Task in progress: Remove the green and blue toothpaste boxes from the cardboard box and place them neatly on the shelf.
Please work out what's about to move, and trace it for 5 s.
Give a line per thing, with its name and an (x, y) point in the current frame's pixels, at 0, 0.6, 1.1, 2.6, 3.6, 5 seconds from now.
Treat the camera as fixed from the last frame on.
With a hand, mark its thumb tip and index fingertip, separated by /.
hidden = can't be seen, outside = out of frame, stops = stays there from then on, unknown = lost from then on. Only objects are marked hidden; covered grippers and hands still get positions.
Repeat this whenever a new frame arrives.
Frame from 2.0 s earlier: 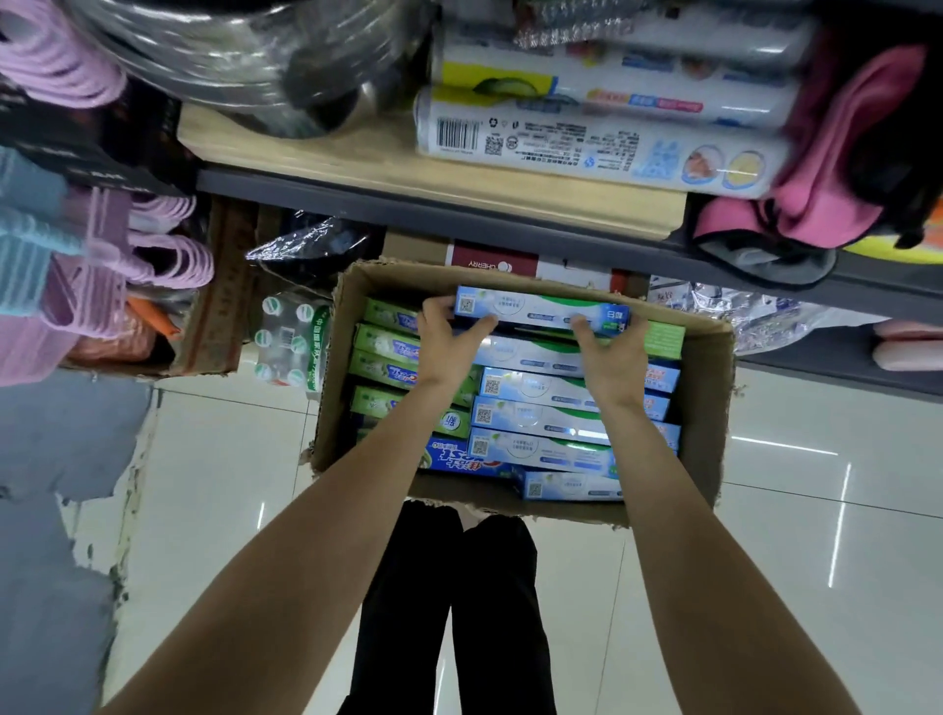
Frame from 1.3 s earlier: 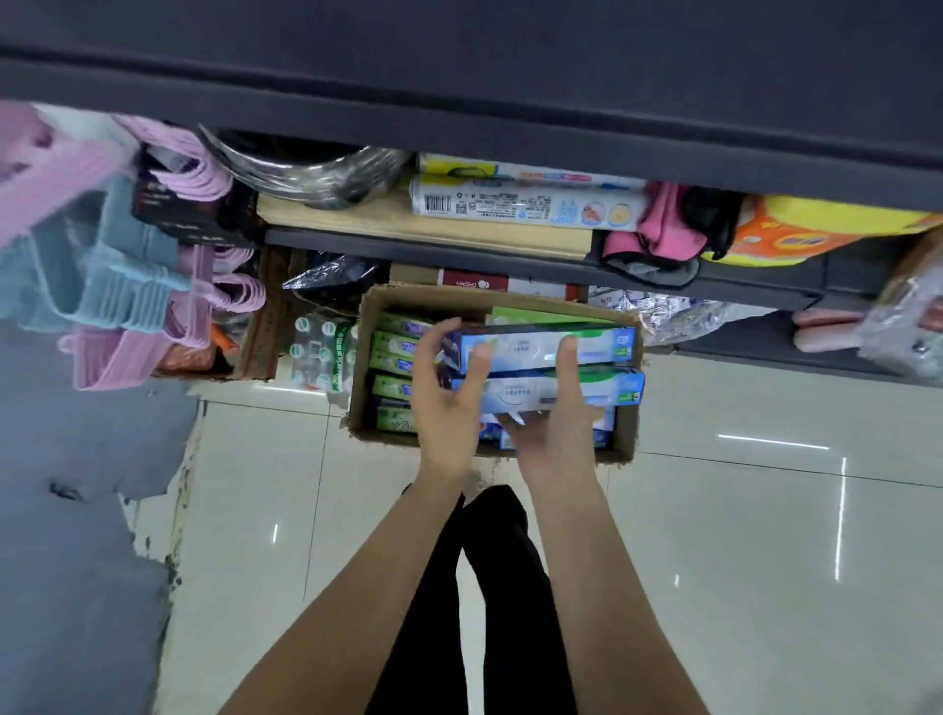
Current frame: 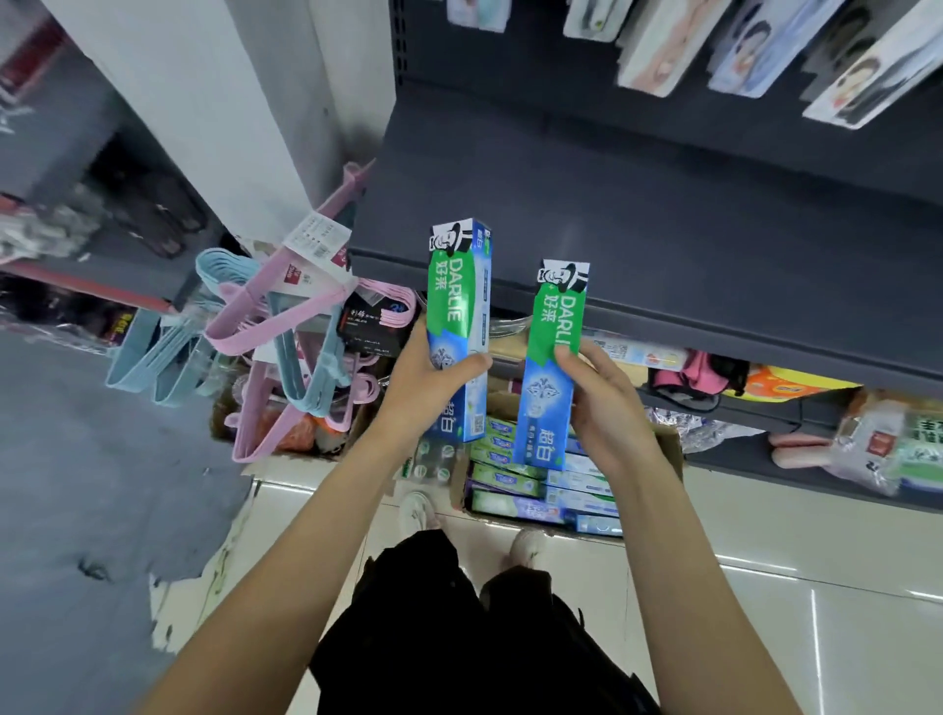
green and blue Darlie toothpaste box: (458, 330) (332, 215) (413, 144) hidden hidden (465, 94)
green and blue Darlie toothpaste box: (551, 364) (462, 108) (465, 79) stops
green and blue Darlie toothpaste box: (597, 466) (597, 466) (597, 466) (597, 466) (554, 430) (537, 382)
green and blue Darlie toothpaste box: (594, 484) (594, 484) (594, 484) (594, 484) (583, 485) (590, 376)
left hand: (489, 354)/(467, 316) (332, 197)/(332, 201) (417, 153)/(415, 153) (591, 498)/(599, 443) (573, 452)/(555, 424) (583, 416)/(554, 362)
right hand: (548, 354)/(546, 343) (453, 118)/(453, 81) (436, 177)/(433, 130) (621, 504)/(638, 476) (586, 489)/(582, 465) (587, 370)/(590, 367)

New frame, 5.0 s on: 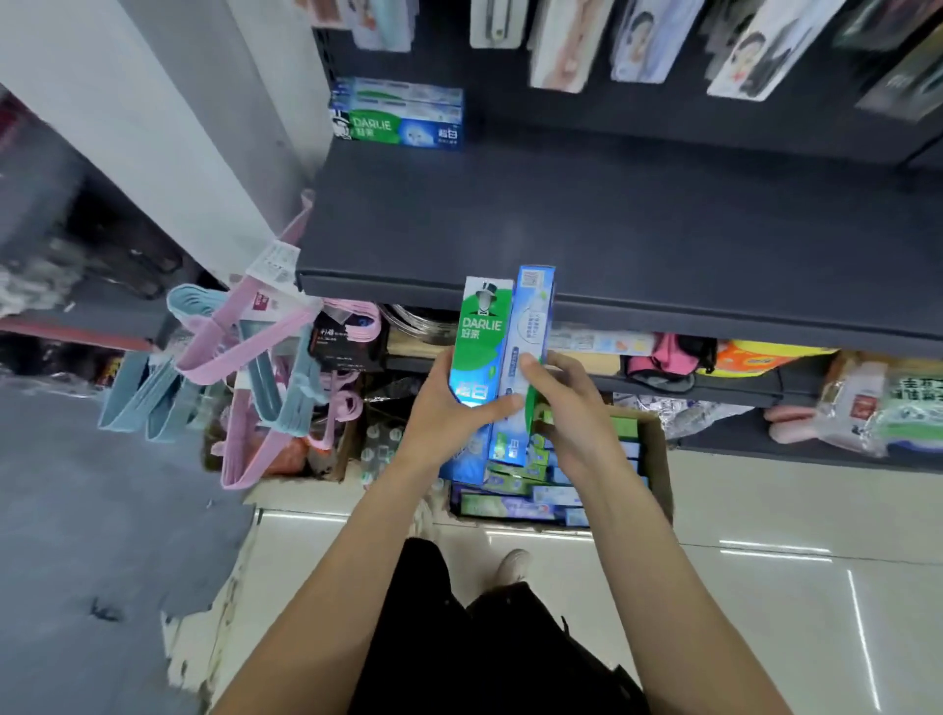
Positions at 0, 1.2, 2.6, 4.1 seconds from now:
green and blue Darlie toothpaste box: (476, 376) (240, 292) (377, 152) (391, 158)
green and blue Darlie toothpaste box: (523, 364) (410, 136) (403, 132) (403, 132)
left hand: (518, 403)/(488, 355) (229, 264)/(227, 258) (342, 272)/(338, 239) (476, 442)/(471, 429)
right hand: (518, 358)/(528, 356) (408, 134)/(402, 146) (395, 155)/(403, 129) (580, 457)/(569, 449)

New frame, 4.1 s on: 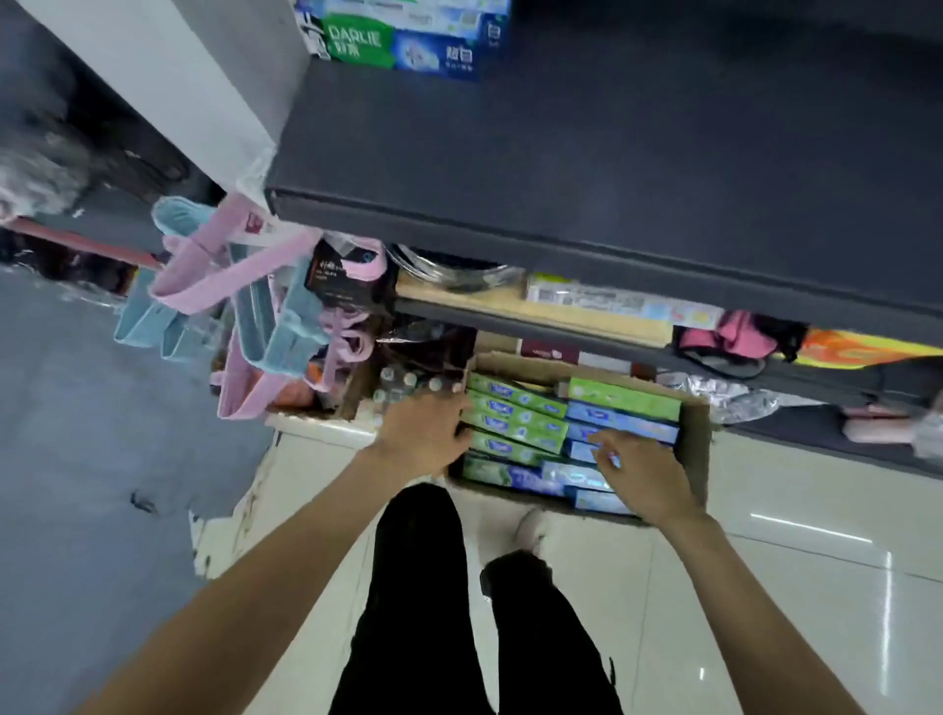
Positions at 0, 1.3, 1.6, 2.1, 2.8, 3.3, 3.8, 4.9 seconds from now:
green and blue Darlie toothpaste box: (581, 478) (538, 429) (540, 425) (588, 440) (592, 525) (320, 358) (262, 221) (381, 172)
green and blue Darlie toothpaste box: (607, 503) (621, 505) (613, 490) (692, 485) (617, 503) (558, 289) (420, 69) (426, 65)
left hand: (471, 421)/(469, 403) (534, 451)/(516, 448) (535, 442)/(530, 437) (613, 485)/(585, 445) (631, 637)/(608, 505) (361, 373)/(338, 347) (234, 223)/(287, 235) (375, 250)/(370, 183)
right hand: (598, 452)/(587, 438) (571, 507)/(569, 480) (599, 503)/(589, 473) (795, 439)/(730, 417) (703, 463)/(689, 413) (648, 285)/(642, 288) (457, 43)/(498, 56) (336, 124)/(369, 99)

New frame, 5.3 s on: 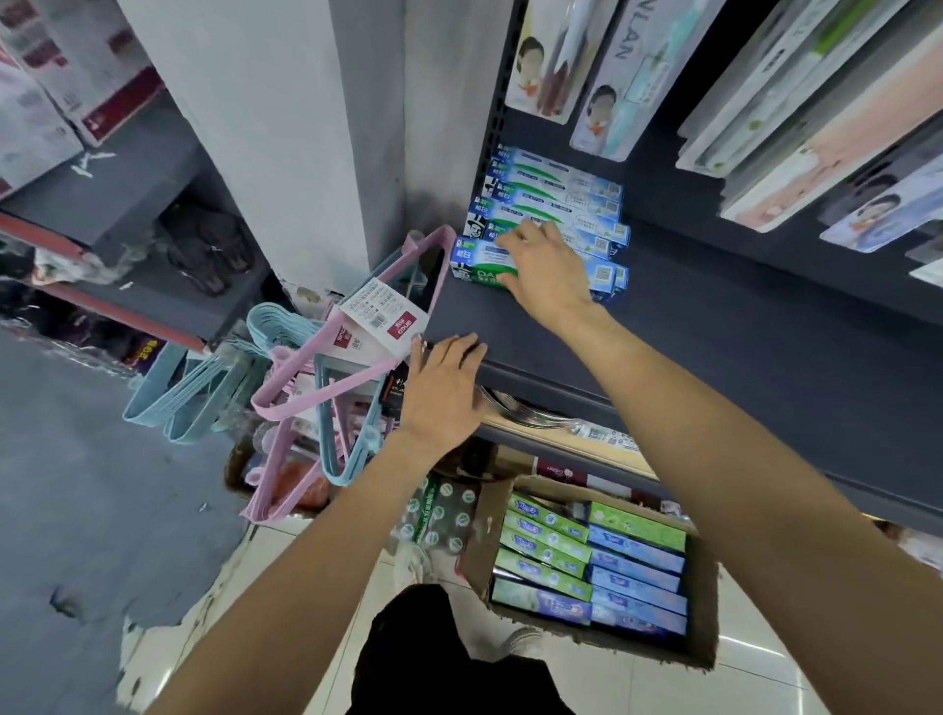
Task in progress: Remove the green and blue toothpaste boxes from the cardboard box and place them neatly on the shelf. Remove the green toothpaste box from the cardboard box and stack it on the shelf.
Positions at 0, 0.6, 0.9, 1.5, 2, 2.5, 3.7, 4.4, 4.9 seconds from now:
green and blue Darlie toothpaste box: (533, 270) (510, 275) stops
green Crest toothpaste box: (548, 517) (548, 517) (548, 517) (548, 517) (563, 522) (591, 534) (822, 610) (807, 683) outside
green Crest toothpaste box: (547, 535) (547, 535) (547, 535) (547, 535) (556, 541) (566, 550) (743, 603) (744, 604) (802, 504)
left hand: (487, 386)/(483, 334) (575, 545)/(577, 531) (581, 592)/(573, 570) (537, 544)/(540, 505) (543, 553)/(552, 511) (554, 550)/(566, 521) (765, 634)/(714, 586) (710, 674)/(699, 561) (799, 539)/(752, 475)
right hand: (504, 271)/(505, 234) (680, 563)/(664, 559) (684, 609)/(667, 588) (554, 552)/(556, 497) (568, 562)/(572, 519) (596, 559)/(596, 539) (812, 600)/(804, 576) (880, 694)/(871, 639) outside

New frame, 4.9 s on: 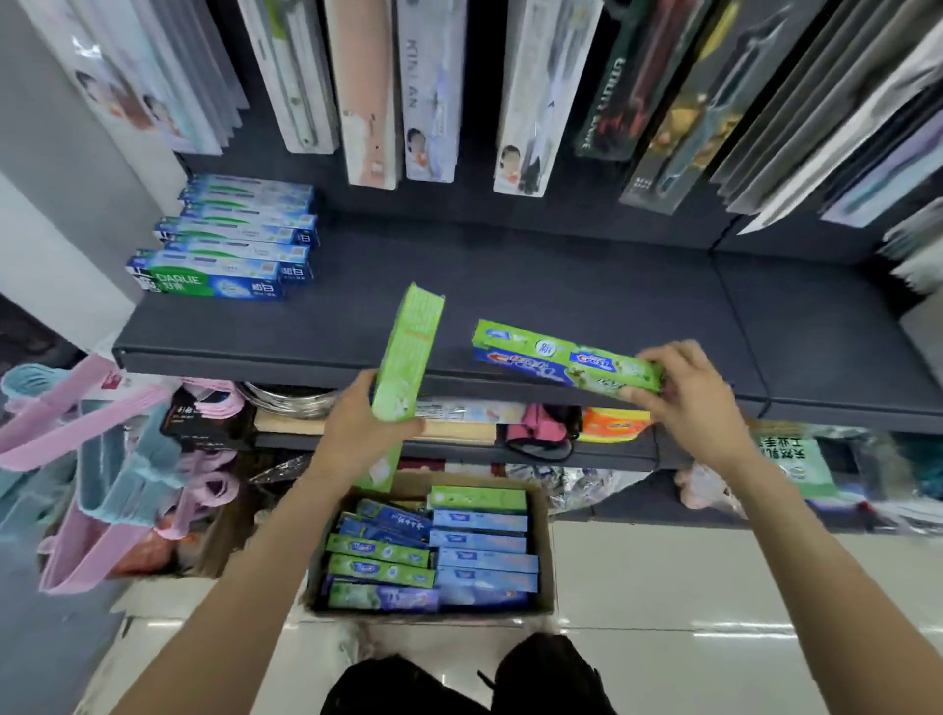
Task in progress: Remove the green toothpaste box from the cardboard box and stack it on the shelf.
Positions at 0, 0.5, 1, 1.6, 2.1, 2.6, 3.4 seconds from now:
green Crest toothpaste box: (567, 361) (594, 249) (605, 246) (605, 246) (605, 246) (605, 246) hidden
green Crest toothpaste box: (399, 386) (540, 354) (648, 326) (682, 339) (659, 295) (610, 265) hidden
left hand: (429, 423)/(396, 382) (552, 376)/(515, 340) (620, 376)/(607, 315) (639, 404)/(657, 347) (569, 364)/(547, 344) (554, 370)/(547, 358) (406, 585)/(413, 544)
right hand: (623, 392)/(636, 362) (633, 259)/(637, 240) (649, 345)/(662, 300) (666, 330)/(671, 310) (623, 299)/(612, 269) (592, 309)/(581, 299) (488, 517)/(482, 490)

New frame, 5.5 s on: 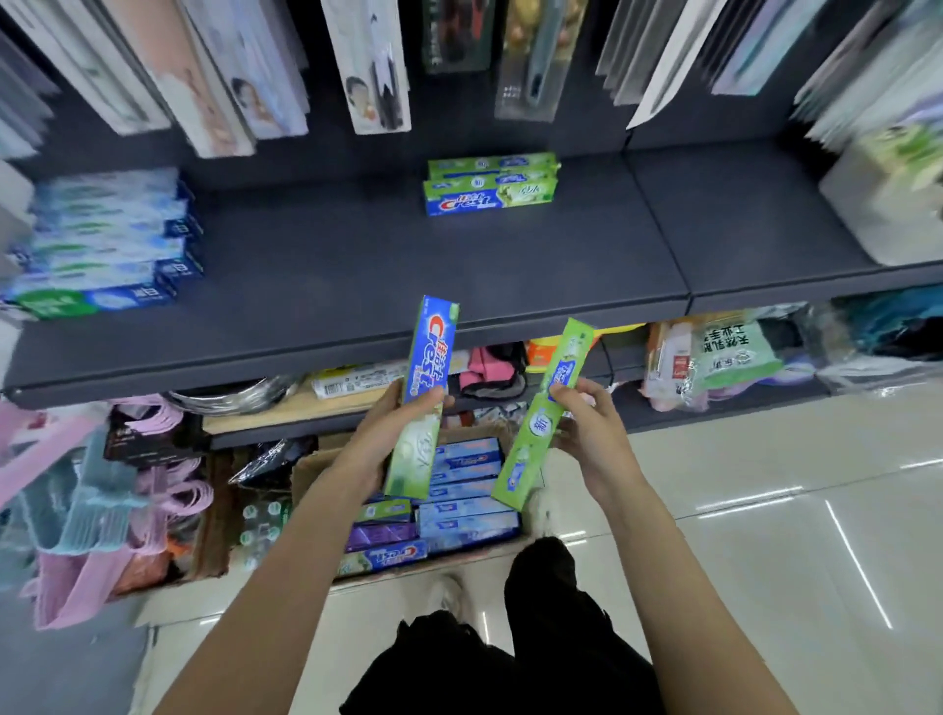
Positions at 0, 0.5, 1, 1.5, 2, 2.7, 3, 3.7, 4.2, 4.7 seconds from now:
green Crest toothpaste box: (542, 414) (556, 277) (496, 204) (496, 196) stops
green Crest toothpaste box: (421, 398) (420, 378) (438, 334) (513, 274) (486, 219) stops
green Crest toothpaste box: hidden hidden hidden hidden hidden (358, 502) (359, 508) (424, 457) (452, 480) (462, 448)
green Crest toothpaste box: (380, 557) (380, 557) (380, 557) (380, 557) (380, 557) (380, 557) (382, 554) (365, 529) (407, 474) (436, 444)
left hand: (440, 390)/(437, 383) (446, 358)/(431, 360) (465, 308)/(449, 314) (505, 267)/(508, 260) (468, 320)/(449, 290) (365, 522)/(363, 503) (373, 557)/(371, 525) (360, 531)/(357, 506) (431, 512)/(408, 479) (468, 485)/(439, 441)
right hand: (547, 389)/(560, 389) (570, 258)/(564, 278) (520, 204)/(530, 213) (520, 266)/(510, 241) (513, 216)/(492, 203) (439, 493)/(430, 481) (403, 509)/(393, 483) (435, 463)/(444, 445) (496, 413)/(477, 417) (456, 431)/(464, 413)

